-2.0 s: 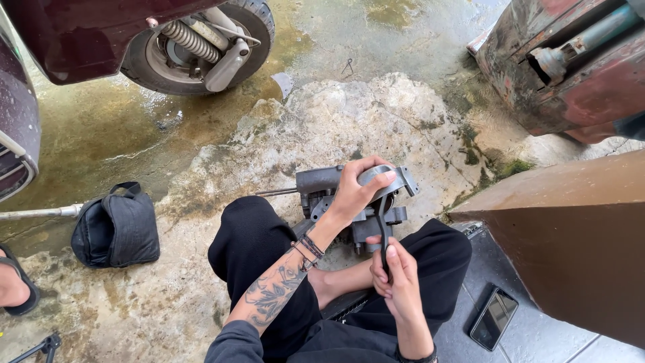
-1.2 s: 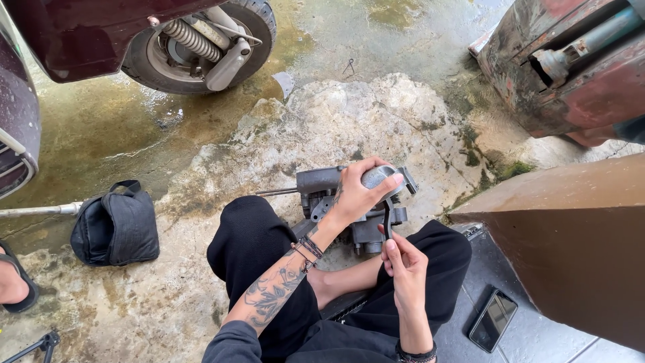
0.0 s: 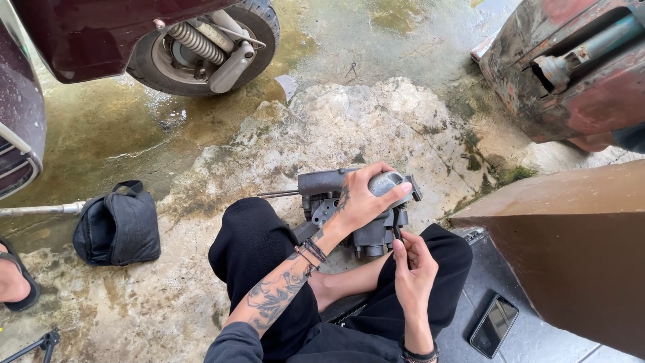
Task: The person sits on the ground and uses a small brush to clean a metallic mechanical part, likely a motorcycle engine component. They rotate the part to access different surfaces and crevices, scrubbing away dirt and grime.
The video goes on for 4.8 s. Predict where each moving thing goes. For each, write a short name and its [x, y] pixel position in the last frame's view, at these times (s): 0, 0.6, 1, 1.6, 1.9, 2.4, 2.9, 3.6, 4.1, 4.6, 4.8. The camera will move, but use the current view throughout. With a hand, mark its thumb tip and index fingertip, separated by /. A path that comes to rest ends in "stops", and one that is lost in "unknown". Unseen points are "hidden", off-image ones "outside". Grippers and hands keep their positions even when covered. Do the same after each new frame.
silver metal gear selector housing: [391, 188] [389, 183] [386, 183] [371, 175] [383, 177] [387, 184] [388, 176] [386, 179] [401, 195] stops
small black cleaning brush: [397, 233] [395, 229] [392, 230] [403, 253] [416, 237] [396, 231] [429, 242] [444, 221] [429, 238] [454, 225] [466, 218]
left hand: [408, 185]/[398, 184] [402, 176]/[396, 179] [398, 177]/[390, 175] [357, 144]/[385, 154] [381, 164]/[388, 160] [378, 166]/[392, 168] [380, 175]/[392, 154] [380, 166]/[375, 149] [411, 191]/[418, 184] [393, 195]/[399, 179] [399, 202]/[398, 178]
right hand: [397, 241]/[398, 235] [394, 238]/[395, 231] [395, 238]/[380, 233] [409, 257]/[401, 258] [424, 250]/[421, 237] [405, 242]/[399, 233] [431, 249]/[422, 240] [414, 213]/[438, 227] [396, 235]/[423, 244] [424, 217]/[445, 230] [466, 231]/[472, 211]

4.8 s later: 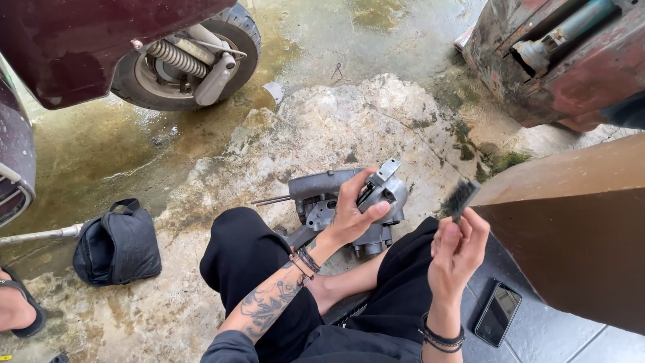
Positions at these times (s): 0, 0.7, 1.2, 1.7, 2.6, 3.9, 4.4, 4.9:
silver metal gear selector housing: [385, 193] [386, 193] [385, 193] [385, 194] [380, 190] [389, 213] [379, 187] [373, 205]
small black cleaning brush: [457, 212] [413, 217] [411, 216] [407, 218] [417, 232] [456, 232] [439, 234] [459, 259]
left hand: [388, 201]/[386, 178] [385, 198]/[388, 174] [380, 192]/[374, 165] [377, 181]/[379, 168] [375, 182]/[388, 176] [390, 189]/[414, 195] [361, 165]/[404, 171] [352, 185]/[388, 167]
right hand: [457, 225]/[462, 205] [411, 232]/[421, 210] [405, 236]/[420, 210] [404, 233]/[422, 206] [427, 243]/[412, 221] [451, 215]/[457, 211] [444, 236]/[442, 224] [467, 261]/[464, 247]

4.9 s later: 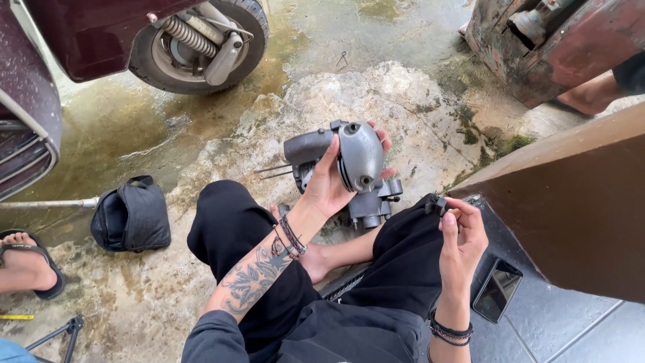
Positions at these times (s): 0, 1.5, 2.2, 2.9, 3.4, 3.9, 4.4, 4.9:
silver metal gear selector housing: [359, 156] [366, 175] [374, 161] [346, 162] [350, 162] [349, 163] [333, 176] [334, 195]
small black cleaning brush: [442, 211] [436, 216] [402, 202] [379, 199] [378, 191] [370, 200] [361, 209] [358, 230]
left hand: [337, 134]/[374, 121] [356, 156]/[384, 133] [376, 141]/[389, 134] [328, 133]/[358, 140] [342, 137]/[363, 139] [334, 131]/[359, 138] [318, 140]/[347, 141] [314, 159]/[344, 160]
right hand: [449, 212]/[448, 200] [441, 219]/[442, 205] [406, 216]/[414, 193] [380, 206]/[383, 185] [382, 201]/[389, 178] [370, 208]/[377, 187] [362, 217]/[368, 192] [359, 235]/[363, 209]

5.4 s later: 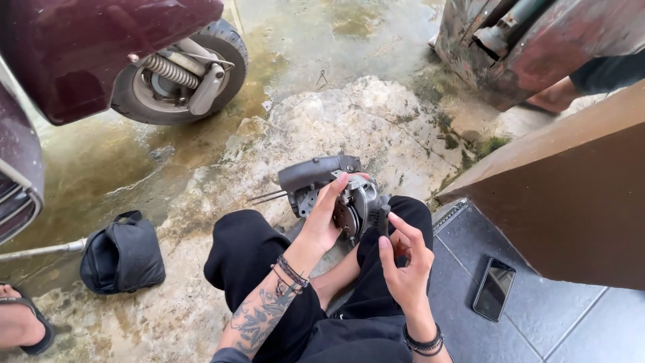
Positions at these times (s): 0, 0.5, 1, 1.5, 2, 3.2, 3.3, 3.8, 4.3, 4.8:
silver metal gear selector housing: [356, 206] [383, 189] [355, 187] [347, 191] [356, 194] [355, 184] stops
small black cleaning brush: [384, 228] [405, 211] [385, 204] [388, 209] [390, 212] [403, 205] [392, 211] [375, 229] [376, 239] [378, 239]
left hand: [349, 174]/[368, 180] [379, 160]/[398, 173] [347, 156]/[370, 171] [348, 170]/[365, 175] [367, 177]/[366, 178] [366, 162]/[370, 170] [364, 163]/[372, 169] [344, 160]/[361, 164] stops
right hand: [385, 237]/[390, 216] [406, 219]/[416, 201] [386, 211]/[394, 193] [385, 208]/[381, 205] [350, 227]/[370, 217] [368, 215]/[390, 207] [354, 225]/[374, 215] [365, 223]/[369, 224] [358, 238]/[362, 215] [360, 236]/[354, 216]

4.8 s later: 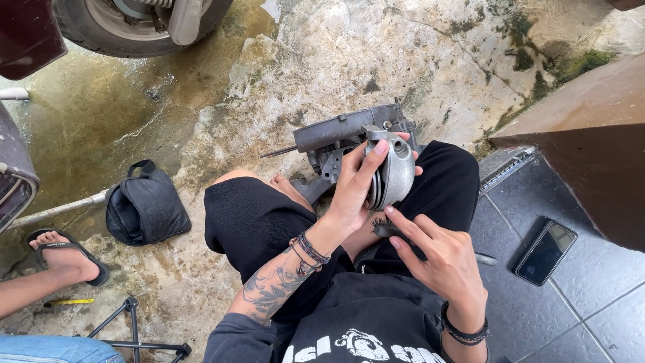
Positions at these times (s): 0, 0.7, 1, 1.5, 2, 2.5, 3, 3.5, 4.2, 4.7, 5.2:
silver metal gear selector housing: [390, 169] [388, 166] [392, 167] [387, 166] [390, 174] [406, 196] [413, 202] [411, 201] [412, 202] [410, 197] [406, 190]
small black cleaning brush: [421, 242] [420, 228] [425, 226] [425, 231] [422, 235] [514, 188] [510, 199] [529, 194] [523, 202] [472, 216] [470, 217]
left hand: [384, 144]/[407, 140] [380, 141]/[405, 134] [383, 142]/[405, 135] [380, 140]/[402, 133] [380, 151]/[410, 152] [422, 175]/[434, 180] [433, 191]/[437, 192] [428, 181]/[435, 192] [432, 192]/[436, 190] [435, 193]/[437, 174] [426, 178]/[429, 159]
right hand: [397, 233]/[391, 209] [408, 219]/[415, 215] [407, 214]/[415, 215] [405, 222]/[406, 219] [406, 231]/[406, 227] [442, 202]/[466, 189] [446, 215]/[469, 207] [458, 203]/[483, 192] [472, 200]/[488, 195] [441, 218]/[453, 207] [420, 230]/[443, 212]

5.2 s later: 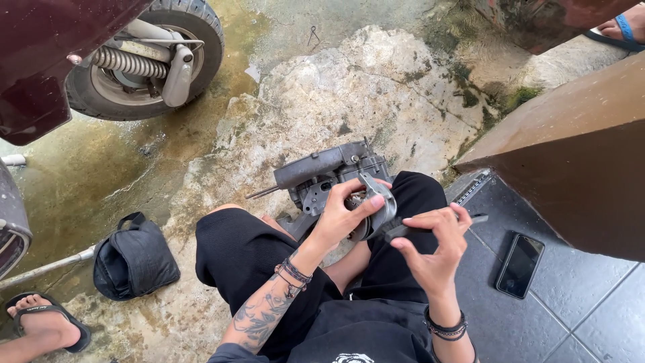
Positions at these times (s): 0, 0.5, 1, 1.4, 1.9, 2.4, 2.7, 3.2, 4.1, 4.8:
silver metal gear selector housing: [373, 209] [371, 205] [369, 201] [377, 206] [368, 193] [374, 196] [376, 197] [369, 194] [361, 189] [364, 195]
small black cleaning brush: [428, 226] [417, 233] [419, 228] [434, 217] [399, 228] [398, 222] [399, 220] [394, 217] [384, 221] [393, 218]
left hand: [387, 196]/[389, 181] [374, 183]/[386, 184] [382, 174]/[384, 182] [398, 188]/[393, 186] [363, 172]/[375, 168] [380, 184]/[383, 174] [380, 181]/[386, 174] [368, 173]/[378, 170] [350, 159]/[371, 160] [359, 168]/[380, 172]
right hand: [388, 241]/[407, 225] [376, 244]/[394, 234] [373, 241]/[395, 227] [396, 226]/[415, 213] [402, 239]/[414, 221] [401, 227]/[415, 200] [400, 225]/[415, 198] [395, 220]/[409, 192] [386, 224]/[394, 198] [396, 222]/[403, 194]

